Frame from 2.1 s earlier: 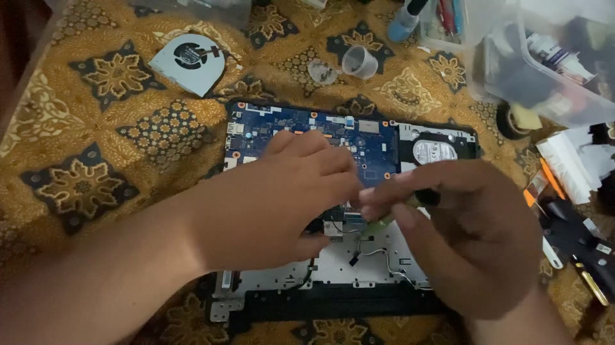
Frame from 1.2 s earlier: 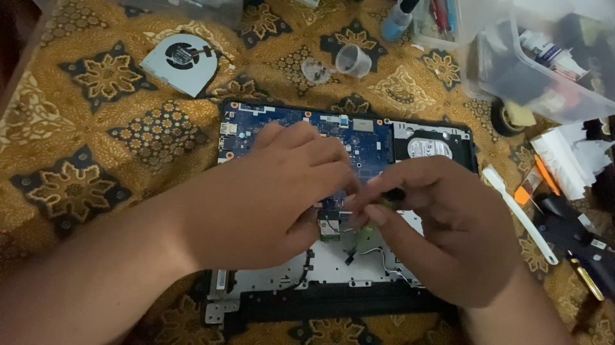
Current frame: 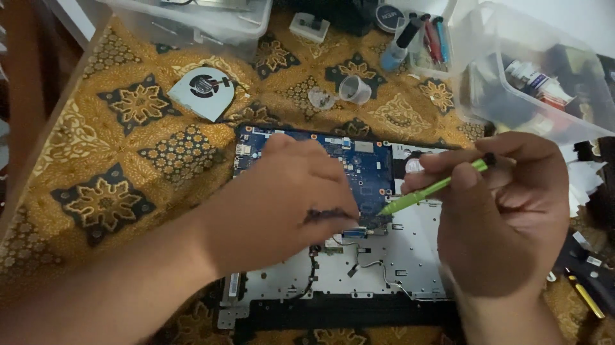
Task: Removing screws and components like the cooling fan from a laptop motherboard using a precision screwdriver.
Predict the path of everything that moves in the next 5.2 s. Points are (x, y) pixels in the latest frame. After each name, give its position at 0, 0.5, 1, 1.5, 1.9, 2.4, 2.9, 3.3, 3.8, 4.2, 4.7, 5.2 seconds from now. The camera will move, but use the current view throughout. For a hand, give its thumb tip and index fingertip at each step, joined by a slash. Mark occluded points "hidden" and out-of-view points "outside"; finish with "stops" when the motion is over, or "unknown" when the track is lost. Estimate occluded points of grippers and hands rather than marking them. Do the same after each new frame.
green precision screwdriver: (434, 188) (446, 182) (454, 186) (383, 222) (364, 239) (365, 246) (364, 247) (362, 248) (359, 248) (358, 239) (355, 236) (359, 231)
left hand: (360, 225)/(358, 225) (327, 133)/(334, 120) (328, 98)/(336, 92) (327, 171)/(340, 146) (322, 268)/(317, 232) (336, 268)/(302, 237) (335, 256)/(301, 256) (331, 252)/(295, 254) (337, 258)/(292, 260) (334, 259)/(315, 247) (328, 255)/(315, 235) (336, 244)/(321, 228)
right hand: (462, 171)/(483, 149) (471, 159)/(495, 144) (471, 163)/(490, 143) (363, 240)/(352, 220) (336, 261)/(337, 246) (338, 259)/(333, 243) (337, 257)/(335, 246) (338, 259)/(337, 251) (331, 258)/(361, 266) (335, 263)/(342, 247) (337, 257)/(342, 241) (340, 251)/(345, 229)

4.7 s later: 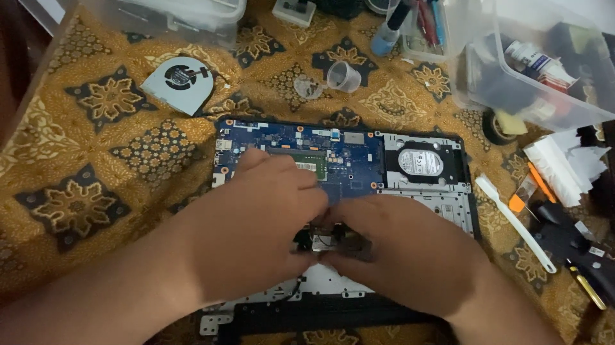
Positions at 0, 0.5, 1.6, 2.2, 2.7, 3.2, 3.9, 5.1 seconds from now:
green precision screwdriver: (346, 236) (350, 232) (373, 206) (492, 161) (413, 179) (362, 215) (363, 232) (359, 241)
small Wi-Fi card with white label: (323, 240) (326, 232) (161, 80) (168, 85) (173, 90) stops
left hand: (317, 258)/(303, 237) (325, 247)/(309, 230) (161, 95)/(141, 84) (245, 132)/(236, 88) (328, 219)/(322, 225) (335, 222)/(319, 244) (321, 221)/(315, 240) (334, 217)/(318, 240)
right hand: (327, 259)/(333, 241) (330, 253)/(335, 229) (342, 216)/(344, 175) (484, 143)/(435, 151) (395, 185)/(387, 202) (361, 229)/(366, 231) (362, 241)/(374, 238) (360, 252)/(370, 244)

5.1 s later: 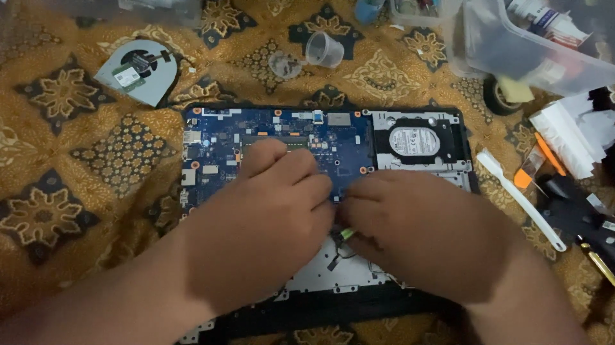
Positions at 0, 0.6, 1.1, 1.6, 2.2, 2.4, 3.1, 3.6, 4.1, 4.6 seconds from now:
green precision screwdriver: (348, 233) (345, 242) (362, 218) (393, 180) (375, 188) (375, 186) (377, 185) stops
left hand: (316, 211)/(299, 237) (323, 222)/(314, 229) (278, 202)/(275, 232) (307, 246)/(304, 238) (317, 261)/(314, 245) (310, 248)/(297, 249) (307, 255)/(330, 230) (307, 248)/(330, 236) (313, 251)/(324, 233) (307, 239)/(307, 237)
right hand: (349, 245)/(359, 236) (343, 241)/(362, 239) (351, 224)/(344, 223) (393, 164)/(367, 175) (370, 178)/(352, 187) (373, 174)/(353, 185) (378, 172)/(352, 179) (376, 171)/(351, 180) (375, 176)/(352, 179) (377, 171)/(352, 179)

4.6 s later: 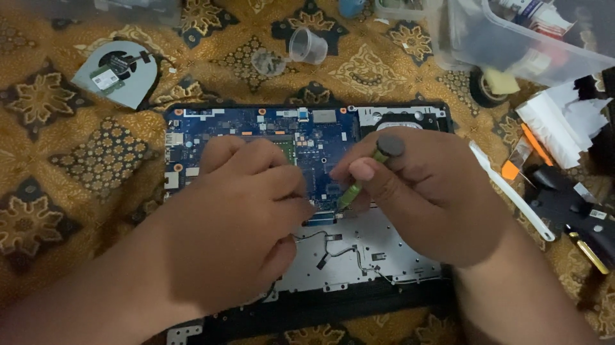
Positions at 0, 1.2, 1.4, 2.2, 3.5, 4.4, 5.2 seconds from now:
green precision screwdriver: (365, 176) (365, 175) (364, 176) (368, 175) (390, 217) (398, 216) (342, 288)
left hand: (297, 237)/(298, 234) (302, 252)/(310, 252) (303, 259)/(313, 253) (295, 221)/(292, 227) (243, 216)/(245, 234) (280, 235)/(262, 254) (221, 140)/(241, 136)
right hand: (362, 165)/(340, 174) (363, 159)/(340, 173) (363, 161)/(338, 173) (362, 162)/(340, 174) (354, 218)/(338, 211) (360, 219)/(339, 209) (349, 309)/(314, 261)

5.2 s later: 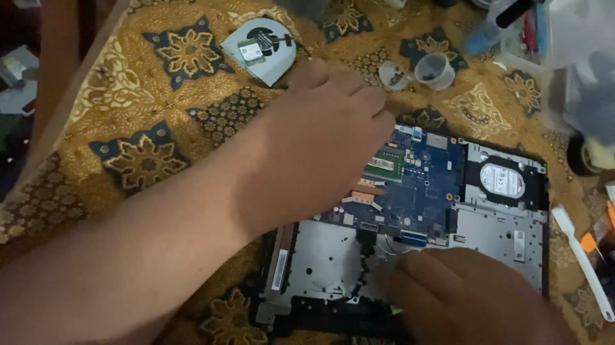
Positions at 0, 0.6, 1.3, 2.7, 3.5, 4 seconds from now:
green precision screwdriver: (396, 309) (393, 289) (388, 268) (432, 270) (397, 275) (399, 281)
black display cable: (364, 268) (363, 266) (352, 269) (348, 268) (359, 266) (359, 272)
left hand: (351, 138)/(366, 139) (349, 142)/(364, 145) (344, 152)/(364, 150) (344, 151)/(356, 155) (342, 163)/(357, 153) (341, 151)/(356, 153)
right hand: (398, 331)/(371, 274) (382, 338)/(371, 250) (365, 267)/(374, 251) (394, 256)/(397, 256) (391, 276)/(376, 243) (405, 279)/(379, 252)

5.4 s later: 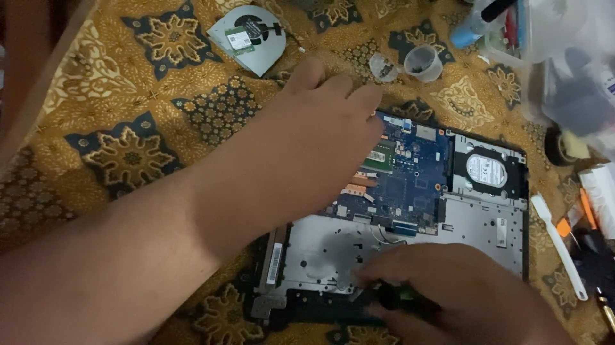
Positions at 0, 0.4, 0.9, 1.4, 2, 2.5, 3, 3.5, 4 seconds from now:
green precision screwdriver: (404, 295) (407, 299) (409, 297) (415, 274) (537, 215) (550, 191) outside (472, 140) (440, 143)
black display cable: (357, 290) (352, 290) (351, 302) (369, 268) (360, 266) stops
left hand: (331, 142)/(351, 145) (336, 144)/(355, 138) (335, 139)/(349, 146) (365, 135)/(364, 116) (366, 208)/(353, 190) (370, 191)/(342, 198) (371, 195)/(345, 190) (373, 184)/(336, 200) (362, 184)/(329, 201)
right hand: (378, 308)/(350, 275) (389, 311)/(355, 289) (389, 313)/(374, 271) (398, 286)/(382, 239) (536, 219)/(509, 177) (557, 190)/(522, 174) outside (452, 158)/(480, 129) (431, 161)/(428, 137)

